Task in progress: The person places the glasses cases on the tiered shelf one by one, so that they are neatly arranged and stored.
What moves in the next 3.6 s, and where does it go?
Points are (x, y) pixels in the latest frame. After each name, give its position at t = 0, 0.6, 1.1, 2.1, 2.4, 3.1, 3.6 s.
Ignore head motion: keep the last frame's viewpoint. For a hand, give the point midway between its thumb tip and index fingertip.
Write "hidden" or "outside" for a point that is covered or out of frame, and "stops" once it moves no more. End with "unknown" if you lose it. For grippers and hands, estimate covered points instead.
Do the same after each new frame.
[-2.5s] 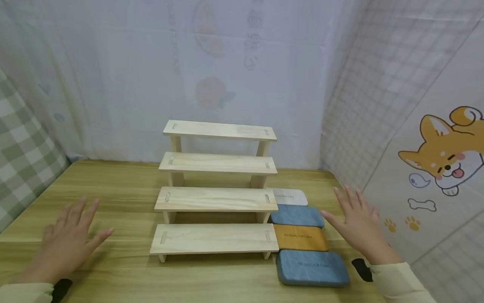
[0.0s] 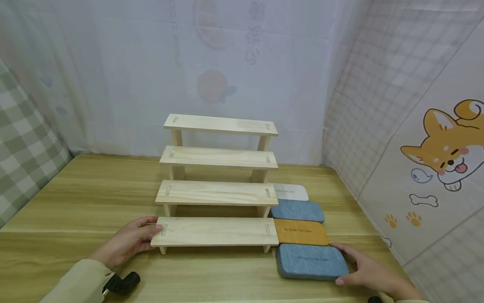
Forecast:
blue glasses case: (312, 262) (313, 262) (314, 264) (317, 231) (308, 208) (274, 152) (249, 126)
right hand: (339, 261) (338, 264) (341, 264) (348, 231) (340, 206) (301, 153) (276, 127)

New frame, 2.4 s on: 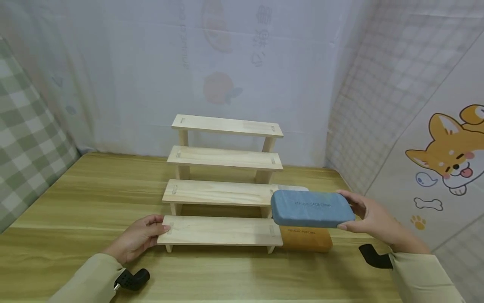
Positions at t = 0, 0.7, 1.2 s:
blue glasses case: (312, 209) (280, 153) (256, 127)
right hand: (344, 208) (306, 155) (282, 129)

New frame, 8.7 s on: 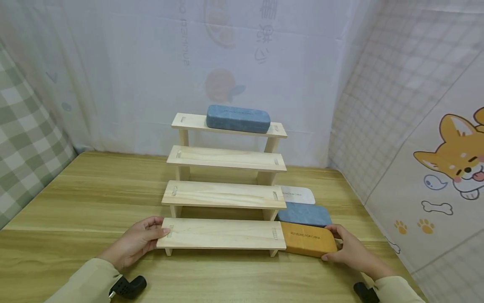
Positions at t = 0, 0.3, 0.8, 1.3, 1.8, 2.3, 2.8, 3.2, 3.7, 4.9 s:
orange glasses case: (308, 240) (309, 241) (315, 238) (324, 232) (334, 218) (336, 196) (318, 177) (298, 164) (275, 153) (241, 153)
right hand: (330, 245) (331, 244) (342, 242) (352, 237) (363, 225) (366, 204) (346, 184) (325, 169) (302, 158) (267, 153)

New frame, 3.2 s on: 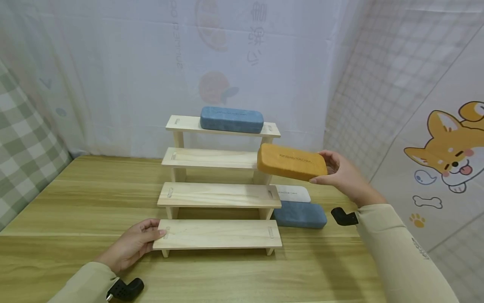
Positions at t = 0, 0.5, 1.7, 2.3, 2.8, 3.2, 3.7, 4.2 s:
orange glasses case: (292, 162) (269, 153) (236, 153) (231, 153) stops
right hand: (319, 167) (295, 157) (261, 153) (256, 154) (255, 155) (260, 151) (288, 162) (308, 180)

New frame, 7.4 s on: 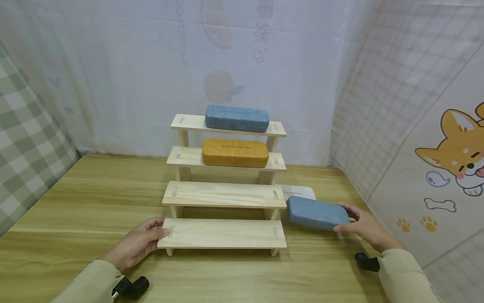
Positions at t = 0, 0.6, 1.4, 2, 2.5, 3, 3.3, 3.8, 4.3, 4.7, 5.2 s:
blue glasses case: (318, 214) (327, 204) (309, 193) (277, 189) (255, 189) (243, 189) (239, 190) (235, 190) stops
right hand: (342, 216) (353, 207) (337, 195) (304, 190) (281, 189) (269, 189) (263, 190) stops

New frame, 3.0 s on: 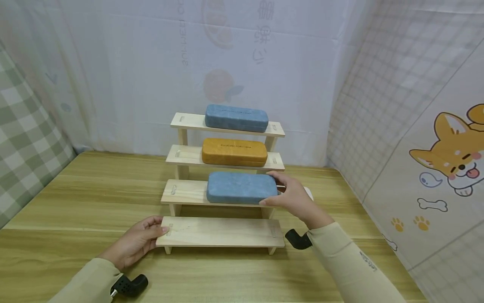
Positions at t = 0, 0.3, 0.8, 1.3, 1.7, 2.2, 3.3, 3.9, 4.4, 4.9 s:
right hand: (267, 188) (262, 189) (259, 187) (258, 187) (259, 187) (261, 187) (307, 182) (310, 187) (309, 193) (308, 197)

